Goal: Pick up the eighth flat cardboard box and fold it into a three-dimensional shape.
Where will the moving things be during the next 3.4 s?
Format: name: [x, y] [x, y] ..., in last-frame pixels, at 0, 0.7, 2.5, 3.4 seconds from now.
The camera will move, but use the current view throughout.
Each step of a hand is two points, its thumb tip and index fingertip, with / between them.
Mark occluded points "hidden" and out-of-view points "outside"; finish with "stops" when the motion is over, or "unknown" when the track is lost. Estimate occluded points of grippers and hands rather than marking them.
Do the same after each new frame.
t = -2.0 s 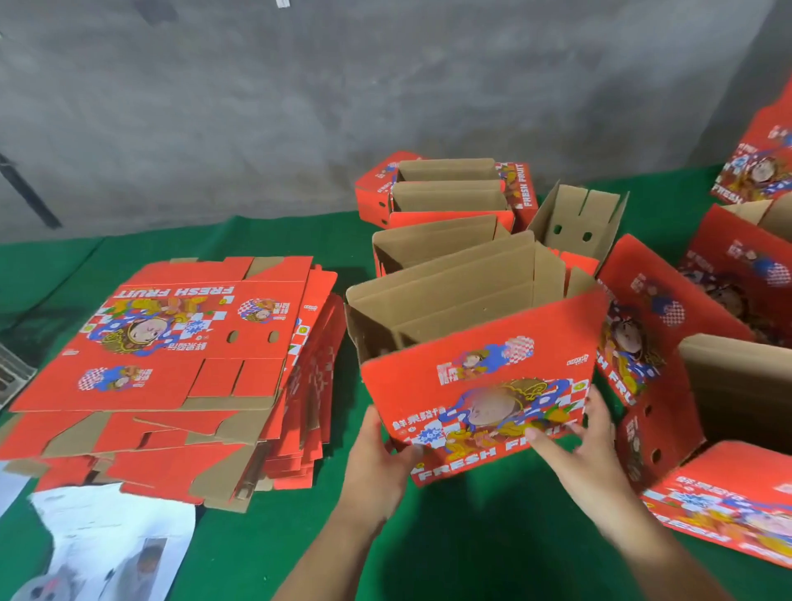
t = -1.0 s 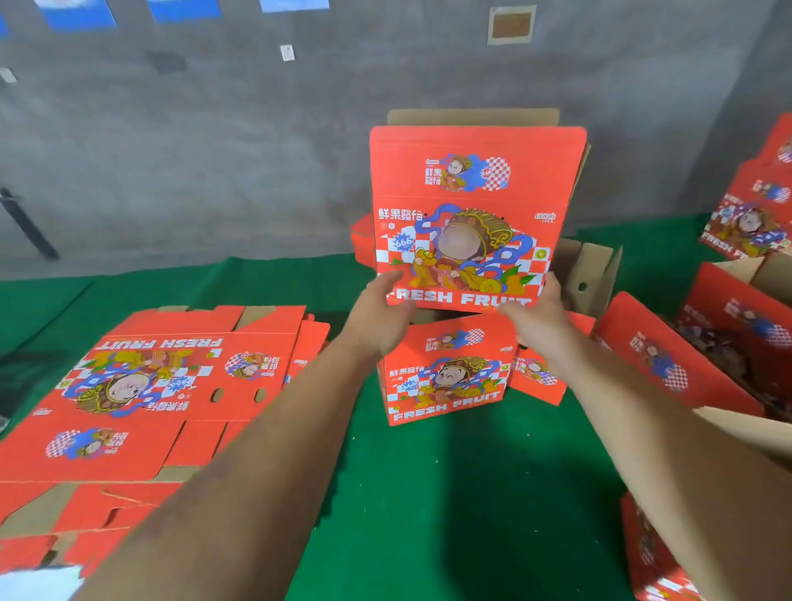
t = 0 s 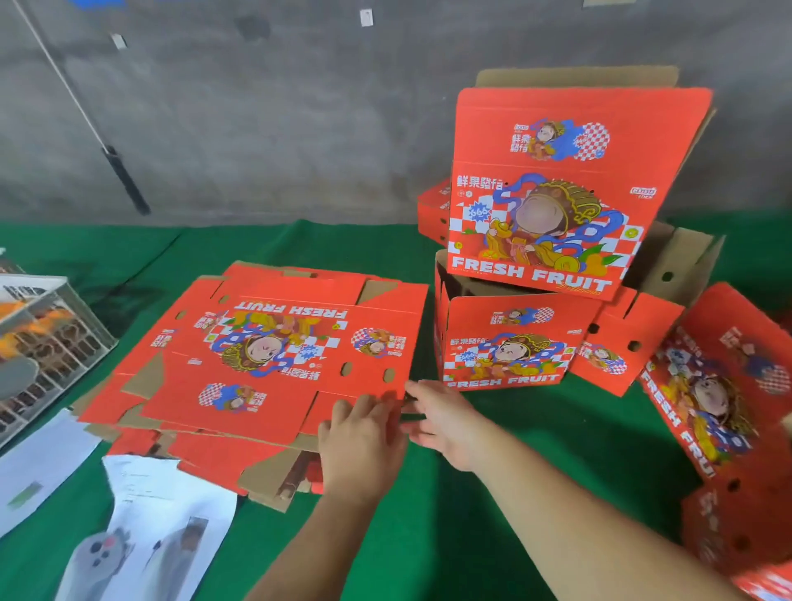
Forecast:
red Fresh Fruit cardboard box: [291, 353] [373, 414] [487, 438] [476, 459]
left hand: [398, 430]/[396, 404] [288, 430]/[232, 440] [358, 405]/[385, 393] [371, 438]/[393, 397]
right hand: [401, 385]/[401, 391] [504, 422]/[489, 403] [635, 417]/[592, 392] [567, 469]/[578, 399]

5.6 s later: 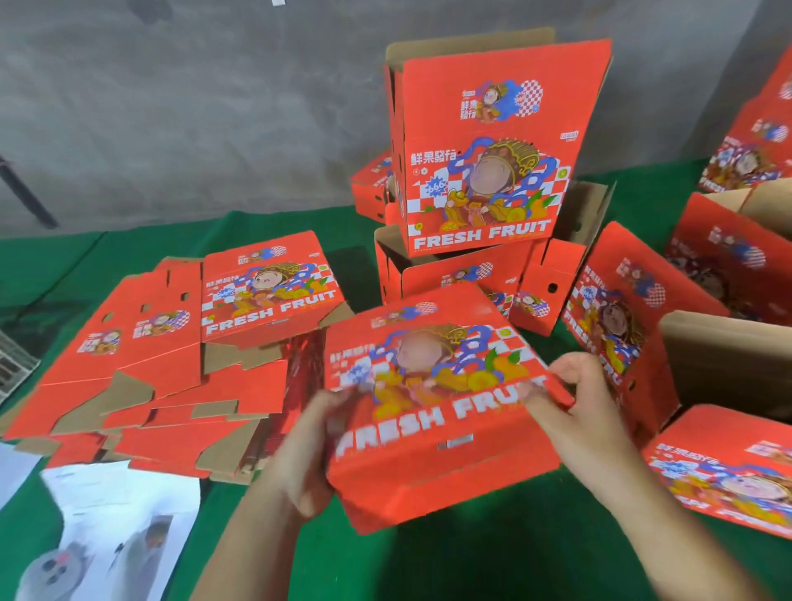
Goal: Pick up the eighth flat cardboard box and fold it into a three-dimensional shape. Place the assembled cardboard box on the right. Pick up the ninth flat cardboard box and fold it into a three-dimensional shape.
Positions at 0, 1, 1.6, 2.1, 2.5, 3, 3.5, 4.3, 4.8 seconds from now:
red Fresh Fruit cardboard box: [439, 403] [702, 388] [647, 412] stops
red Fresh Fruit cardboard box: [223, 316] [223, 316] [223, 316] [243, 308] [249, 304] [251, 332] [302, 386] [310, 411] [382, 425]
left hand: [377, 393]/[393, 399] [483, 461]/[478, 418] [324, 371]/[309, 325] [317, 398]/[308, 364] [305, 375]/[301, 349] [292, 392]/[282, 368] [340, 495]/[329, 459] [187, 471]/[188, 472] [243, 427]/[265, 442]
right hand: [520, 385]/[544, 376] [592, 449]/[590, 436] [473, 427]/[468, 400] [430, 393]/[429, 367] [423, 396]/[421, 370] [399, 398]/[400, 378] [428, 403]/[427, 385] [430, 402]/[435, 399] [512, 424]/[514, 456]

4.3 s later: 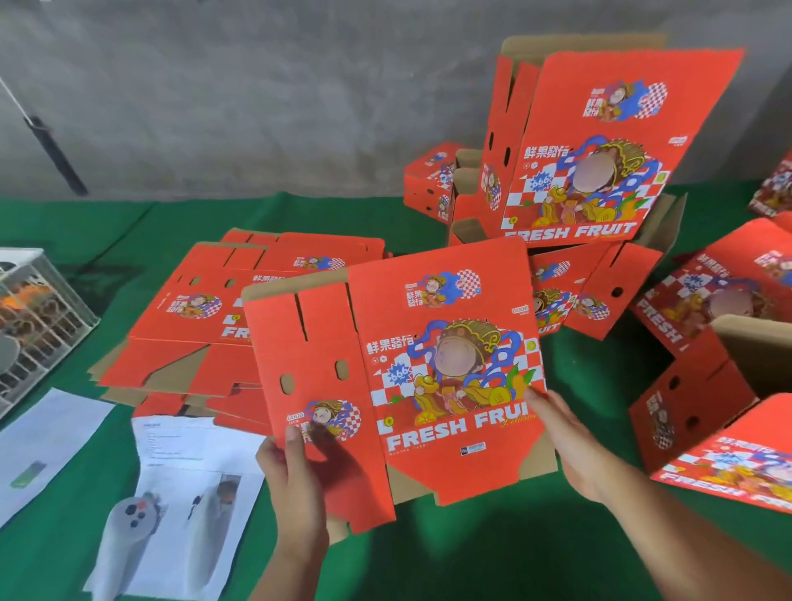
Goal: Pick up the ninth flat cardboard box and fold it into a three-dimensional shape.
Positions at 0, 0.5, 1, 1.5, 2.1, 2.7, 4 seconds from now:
red Fresh Fruit cardboard box: [402, 384] [484, 401] [515, 395] [532, 397] [529, 378] [500, 379] [521, 425]
left hand: [289, 429]/[285, 431] [353, 390]/[362, 409] [391, 389]/[395, 371] [400, 384]/[424, 397] [387, 343]/[405, 353] [372, 315]/[407, 326] [404, 387]/[385, 361]
right hand: [521, 386]/[521, 385] [604, 414]/[595, 446] [643, 425]/[613, 426] [620, 441]/[630, 413] [639, 391]/[594, 401] [560, 384]/[577, 376] [610, 417]/[602, 400]

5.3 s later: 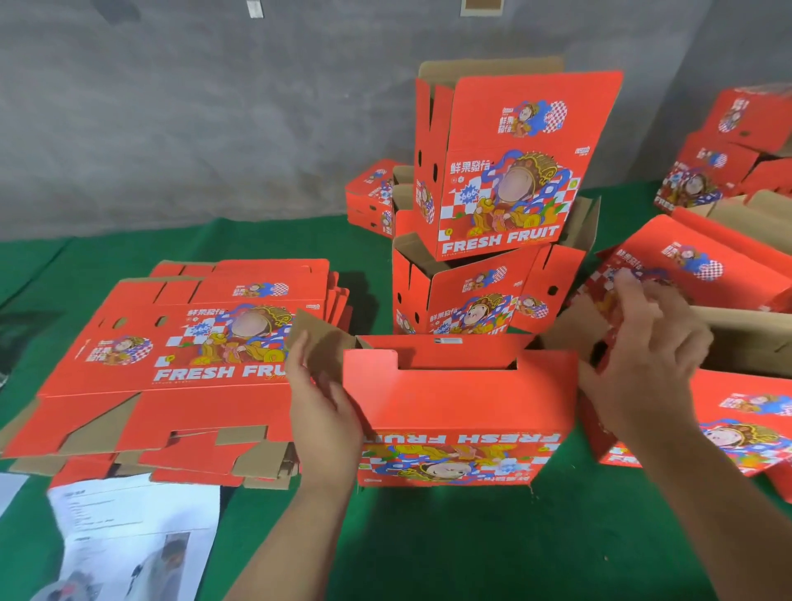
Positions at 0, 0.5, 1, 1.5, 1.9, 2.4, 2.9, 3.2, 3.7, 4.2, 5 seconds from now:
red Fresh Fruit cardboard box: [455, 406] [462, 416] [456, 399] [441, 393] [444, 384] [462, 392] [469, 397] [467, 393] [466, 409] [472, 427] [443, 378]
left hand: [323, 380]/[309, 336] [358, 369]/[322, 338] [350, 372]/[310, 334] [377, 348]/[353, 314] [363, 343]/[358, 321] [368, 396]/[384, 330] [415, 342]/[397, 290] [405, 339]/[382, 286] [377, 318]/[398, 328] [447, 378]/[408, 349] [380, 379]/[351, 360]
right hand: [579, 353]/[621, 279] [552, 376]/[538, 383] [562, 388]/[511, 347] [506, 371]/[485, 355] [509, 377]/[510, 322] [489, 365]/[513, 305] [565, 361]/[646, 318] [569, 366]/[634, 321] [549, 341]/[527, 362] [484, 377]/[519, 345] [517, 436]/[528, 392]

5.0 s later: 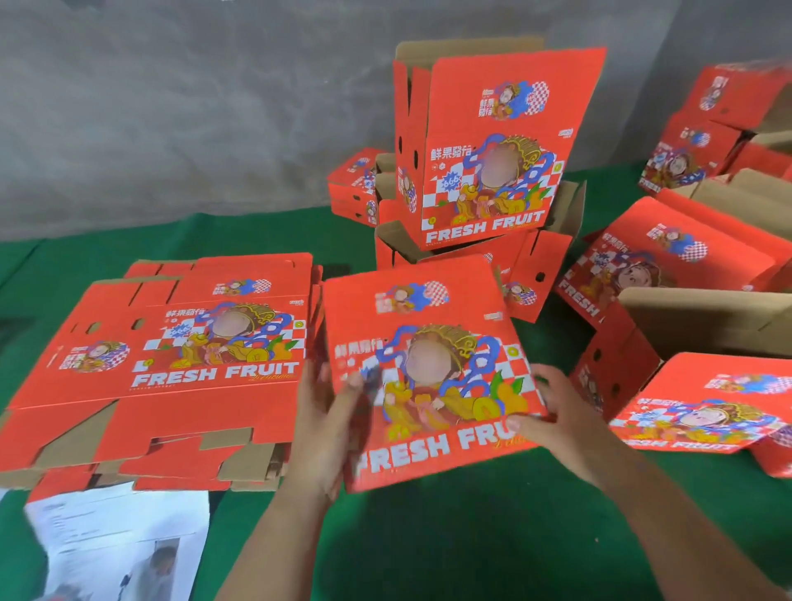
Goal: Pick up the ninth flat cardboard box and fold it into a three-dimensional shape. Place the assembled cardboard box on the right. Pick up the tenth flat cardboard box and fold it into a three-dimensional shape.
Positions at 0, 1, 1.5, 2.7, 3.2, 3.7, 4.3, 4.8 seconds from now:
red Fresh Fruit cardboard box: [687, 372] [687, 372] [687, 372] hidden hidden [700, 424] stops
red Fresh Fruit cardboard box: [431, 372] [565, 316] [571, 317] hidden hidden [624, 295] [638, 331] [591, 363]
left hand: [365, 377]/[336, 357] [500, 347]/[487, 353] [510, 360]/[490, 362] unknown
right hand: [507, 428]/[516, 382] [492, 386]/[501, 380] [493, 397]/[507, 385] unknown

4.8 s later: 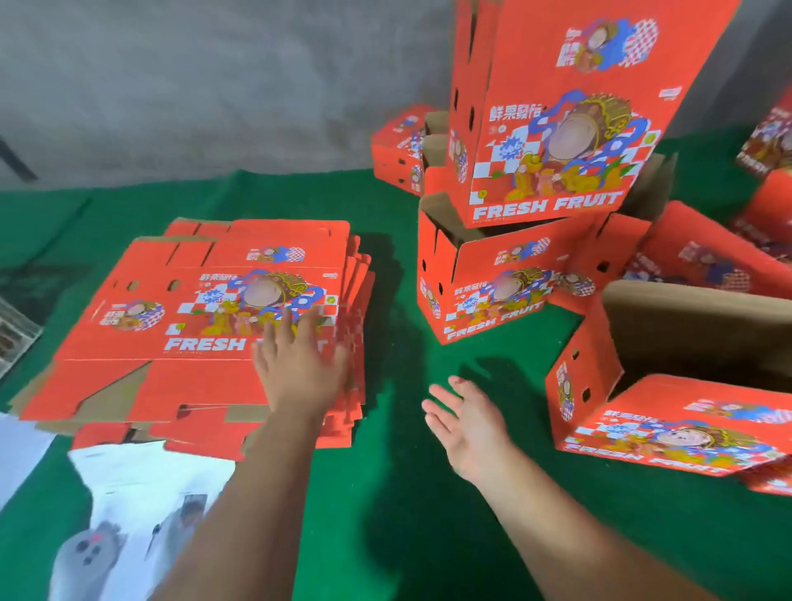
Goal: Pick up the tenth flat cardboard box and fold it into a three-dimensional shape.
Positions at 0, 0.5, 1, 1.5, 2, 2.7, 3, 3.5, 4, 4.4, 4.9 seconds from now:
red Fresh Fruit cardboard box: [204, 320] [266, 345] [318, 350] [380, 343] [441, 382] [435, 358] [419, 337] [446, 264] [519, 263] [528, 289] [444, 314]
left hand: [342, 340]/[320, 311] [369, 412]/[367, 379] [252, 402]/[220, 380] [236, 379]/[230, 379] [332, 398]/[351, 386] [327, 376]/[341, 391] [324, 390]/[315, 362] [490, 484]/[491, 442] [402, 311]/[343, 242] [357, 292]/[327, 256] [367, 288]/[331, 297]
right hand: [458, 386]/[447, 383] [373, 360]/[381, 353] [417, 382]/[422, 370] [503, 386]/[501, 361] [553, 385]/[543, 382] [542, 396]/[552, 360] [522, 375]/[517, 323] [563, 233]/[530, 187] [655, 233]/[624, 191] [638, 203]/[595, 161] [552, 271]/[639, 198]

